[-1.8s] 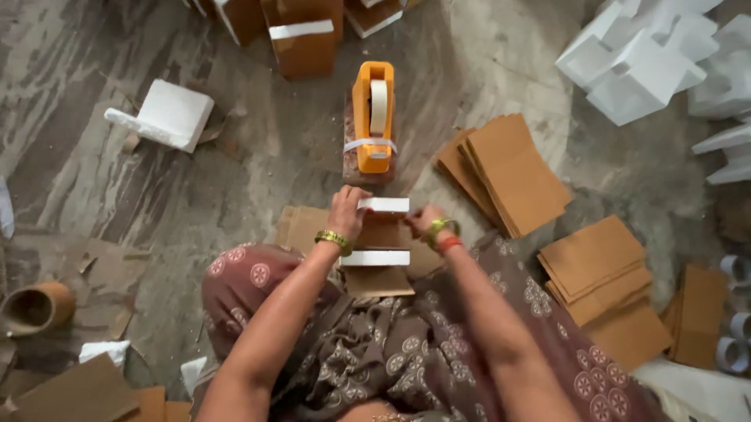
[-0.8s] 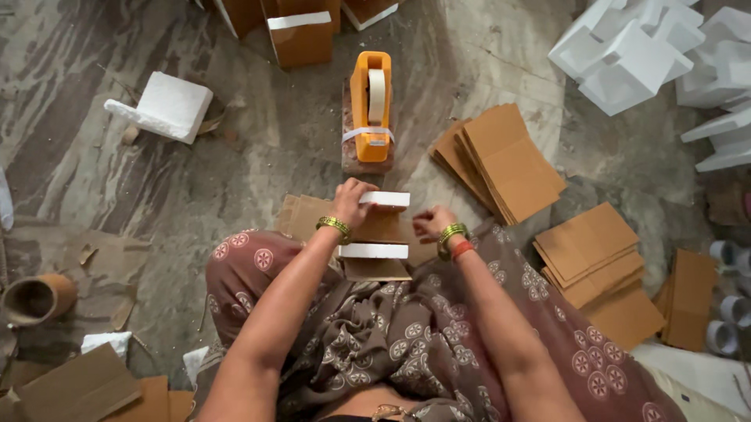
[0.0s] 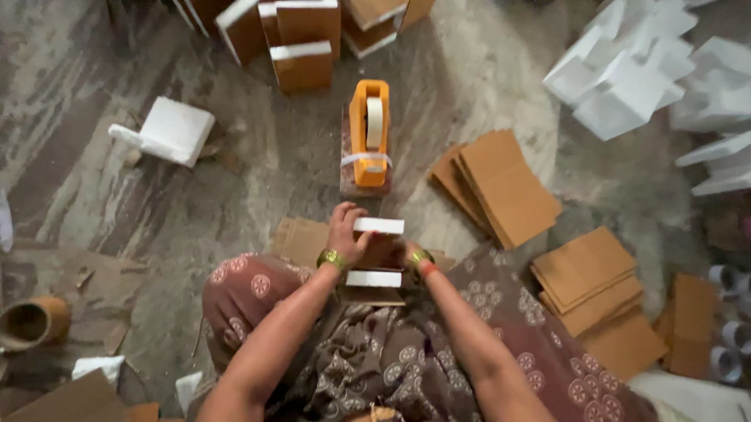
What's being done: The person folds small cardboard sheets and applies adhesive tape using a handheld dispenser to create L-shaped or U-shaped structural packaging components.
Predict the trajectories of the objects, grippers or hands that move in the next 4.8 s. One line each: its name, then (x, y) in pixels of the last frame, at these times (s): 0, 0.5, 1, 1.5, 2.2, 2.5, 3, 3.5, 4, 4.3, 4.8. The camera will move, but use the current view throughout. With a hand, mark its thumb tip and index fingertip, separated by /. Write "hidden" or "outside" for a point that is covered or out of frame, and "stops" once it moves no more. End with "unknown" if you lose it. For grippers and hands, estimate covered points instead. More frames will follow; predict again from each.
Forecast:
U-shaped white foam piece with brown cardboard: (377, 254) (370, 245) (368, 246) (368, 246) (366, 244) (361, 243) (365, 244) (375, 250) stops
left hand: (371, 232)/(366, 216) (366, 225)/(341, 211) (367, 227)/(341, 210) (365, 230)/(340, 216) (365, 211)/(364, 207) (359, 227)/(374, 210) (371, 231)/(382, 215) (381, 234)/(390, 216) (370, 231)/(377, 217) stops
right hand: (383, 256)/(387, 250) (390, 232)/(388, 232) (376, 237)/(376, 234) (399, 242)/(400, 241) (368, 270)/(370, 255) (346, 261)/(343, 241) (356, 254)/(351, 235) (385, 239)/(378, 221) (386, 164)/(390, 174) (398, 192)/(396, 195) (393, 251)/(394, 252)

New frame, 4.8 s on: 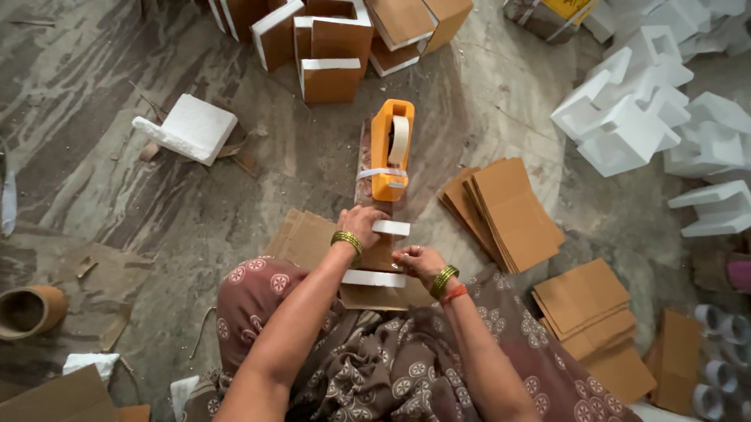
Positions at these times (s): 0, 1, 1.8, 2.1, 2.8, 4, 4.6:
U-shaped white foam piece with brown cardboard: (379, 254) (379, 259) (384, 260) (389, 260) (395, 258) (393, 264) (393, 265)
left hand: (377, 233)/(387, 219) (373, 236)/(386, 221) (365, 238)/(375, 226) (371, 234)/(380, 219) (379, 233)/(388, 215) (373, 242)/(378, 222) (362, 244)/(374, 229)
right hand: (398, 255)/(398, 256) (395, 196)/(394, 204) (402, 219)/(404, 223) (404, 179)/(411, 182) (394, 253)/(392, 257) (391, 199)/(391, 203) (385, 217)/(391, 209)

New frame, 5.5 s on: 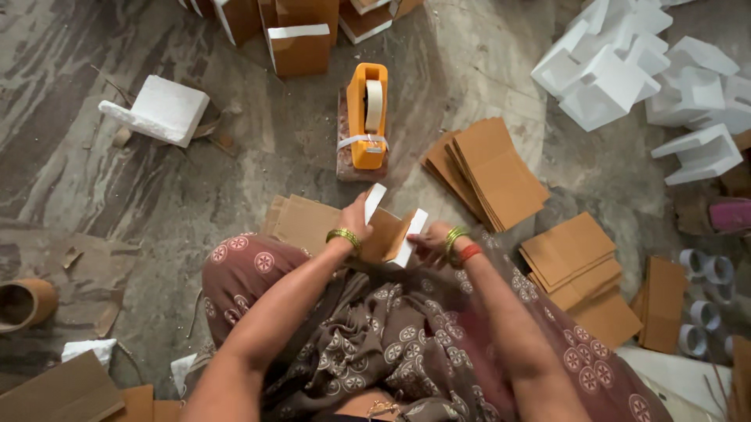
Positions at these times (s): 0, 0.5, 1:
U-shaped white foam piece with brown cardboard: (388, 231) (365, 228) (361, 230)
left hand: (374, 224)/(361, 187) (353, 211)/(365, 191) (354, 204)/(365, 191)
right hand: (408, 237)/(420, 255) (382, 205)/(381, 190) (387, 193)/(385, 177)

